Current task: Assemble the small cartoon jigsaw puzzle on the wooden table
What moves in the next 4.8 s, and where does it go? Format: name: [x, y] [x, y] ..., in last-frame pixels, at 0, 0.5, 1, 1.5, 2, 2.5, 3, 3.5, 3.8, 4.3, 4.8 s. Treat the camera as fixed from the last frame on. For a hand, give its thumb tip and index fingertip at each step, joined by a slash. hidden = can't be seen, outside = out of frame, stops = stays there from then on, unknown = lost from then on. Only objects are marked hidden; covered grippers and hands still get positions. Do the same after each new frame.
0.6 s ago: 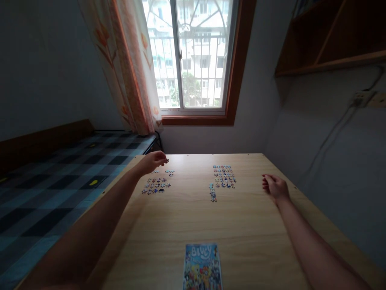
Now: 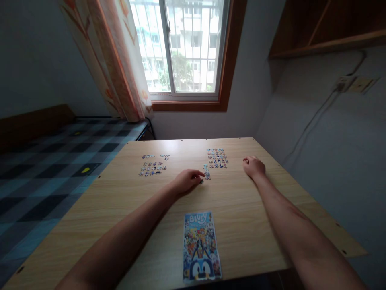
small dark blue jigsaw piece: [203, 178] [203, 183] [203, 183] [205, 183] [206, 184] [210, 181] stops
left hand: [200, 180]/[204, 178] [202, 182]/[202, 181] [202, 182]/[200, 181] [205, 183]/[203, 181] [205, 183]/[203, 183] [205, 184]/[209, 178] [205, 183]/[209, 179] [205, 183]/[209, 179] [204, 183]/[210, 178] [207, 183]/[211, 180] [201, 176]/[201, 179]
right hand: [246, 162]/[244, 162] [230, 165]/[227, 165] [207, 187]/[204, 189] [208, 185]/[205, 187] [208, 185]/[207, 188] [214, 182]/[212, 184] [211, 182]/[210, 184] [212, 180]/[210, 182] [217, 173]/[214, 175] [218, 172]/[216, 174] [220, 171]/[218, 173]

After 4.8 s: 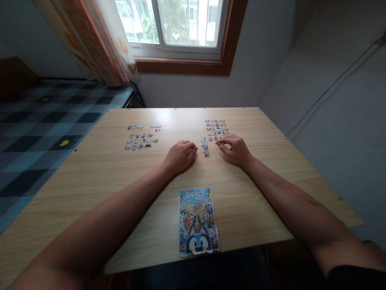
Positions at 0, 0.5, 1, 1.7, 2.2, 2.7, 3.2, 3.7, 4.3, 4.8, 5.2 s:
left hand: [196, 150]/[196, 153] [185, 146]/[185, 154] [188, 148]/[188, 154] [188, 149]/[187, 155] [189, 149]/[188, 156] [188, 150]/[187, 156] [189, 153]/[188, 159] stops
right hand: [218, 144]/[216, 147] [217, 144]/[227, 155] [216, 147]/[229, 154] [215, 147]/[226, 153] [215, 147]/[227, 153] [214, 147]/[226, 153] [213, 149]/[223, 155] stops

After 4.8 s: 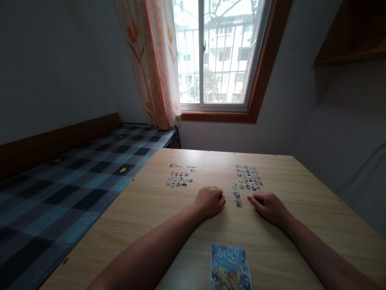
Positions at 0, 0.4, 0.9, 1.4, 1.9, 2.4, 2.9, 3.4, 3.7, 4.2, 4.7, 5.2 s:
small light blue jigsaw piece: [175, 180] [175, 180] [175, 180] [175, 180] [175, 180] [175, 180] [175, 180] [175, 180] [175, 180] [175, 179] [177, 175] [236, 203]
left hand: [223, 197]/[220, 202] [222, 198]/[219, 203] [223, 199]/[219, 203] [223, 199]/[219, 203] [223, 199]/[219, 204] [224, 201]/[221, 204] [222, 198]/[219, 200] [166, 172]/[168, 171] [173, 178]/[173, 176] [174, 181]/[175, 178] [178, 176]/[175, 177] [233, 203]/[236, 205]

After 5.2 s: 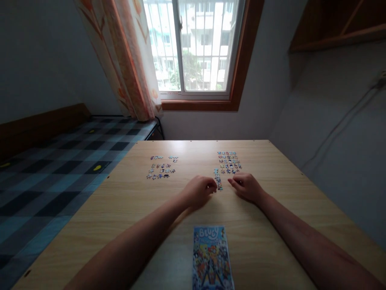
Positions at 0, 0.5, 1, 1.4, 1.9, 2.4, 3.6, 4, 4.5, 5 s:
left hand: [213, 189]/[215, 191] [221, 188]/[224, 188] [219, 191]/[221, 192] [219, 192]/[221, 193] [217, 190]/[220, 189] [218, 190]/[222, 191] [217, 191]/[221, 191] [216, 188]/[219, 188] [220, 190]/[221, 191] [220, 190]/[222, 190]
right hand: [229, 180]/[239, 188] [226, 181]/[235, 190] [225, 191]/[224, 191] [224, 192]/[223, 195] [224, 187]/[222, 188] [223, 190]/[222, 193] [228, 179]/[226, 181] [228, 182]/[225, 182] [226, 188]/[222, 180] [225, 190]/[222, 181]

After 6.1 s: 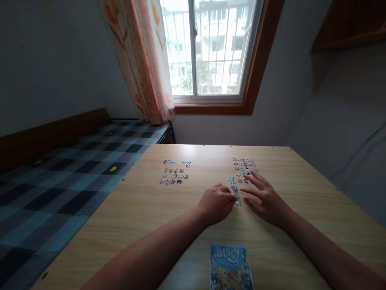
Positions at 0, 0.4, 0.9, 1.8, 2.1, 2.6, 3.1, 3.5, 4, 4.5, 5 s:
small purple multicolored jigsaw piece: [181, 171] [181, 170] [181, 170] [197, 163] [239, 196] [238, 196] [246, 197] [249, 197] [242, 204] stops
left hand: [233, 201]/[236, 204] [188, 161]/[187, 161] [182, 168]/[177, 169] [198, 164]/[196, 165] [236, 195]/[239, 196] [238, 197]/[238, 191] [235, 193]/[236, 193] [233, 194]/[236, 195] [232, 197]/[239, 198] stops
right hand: [246, 198]/[240, 191] [249, 193]/[243, 189] [248, 191]/[242, 191] [248, 191]/[242, 190] [249, 193]/[243, 191] [242, 203]/[241, 204] [249, 199]/[246, 201] [252, 198]/[250, 201] [246, 206]/[244, 209] [244, 207]/[241, 209] [248, 193]/[248, 197]

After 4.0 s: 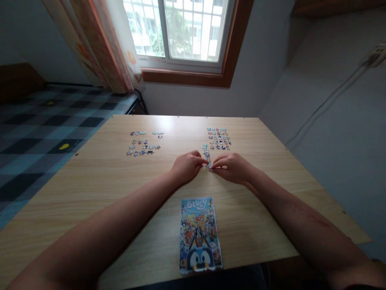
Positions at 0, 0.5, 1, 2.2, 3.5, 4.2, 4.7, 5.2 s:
left hand: [202, 164]/[208, 164] [202, 164]/[209, 165] [203, 165]/[210, 163] [206, 163]/[210, 163] [202, 160]/[197, 148] [199, 173]/[198, 156] [198, 175]/[194, 161] [196, 174]/[193, 165]
right hand: [213, 170]/[211, 172] [211, 171]/[209, 173] [216, 159]/[216, 162] [217, 154]/[215, 156] [216, 158]/[214, 159] stops

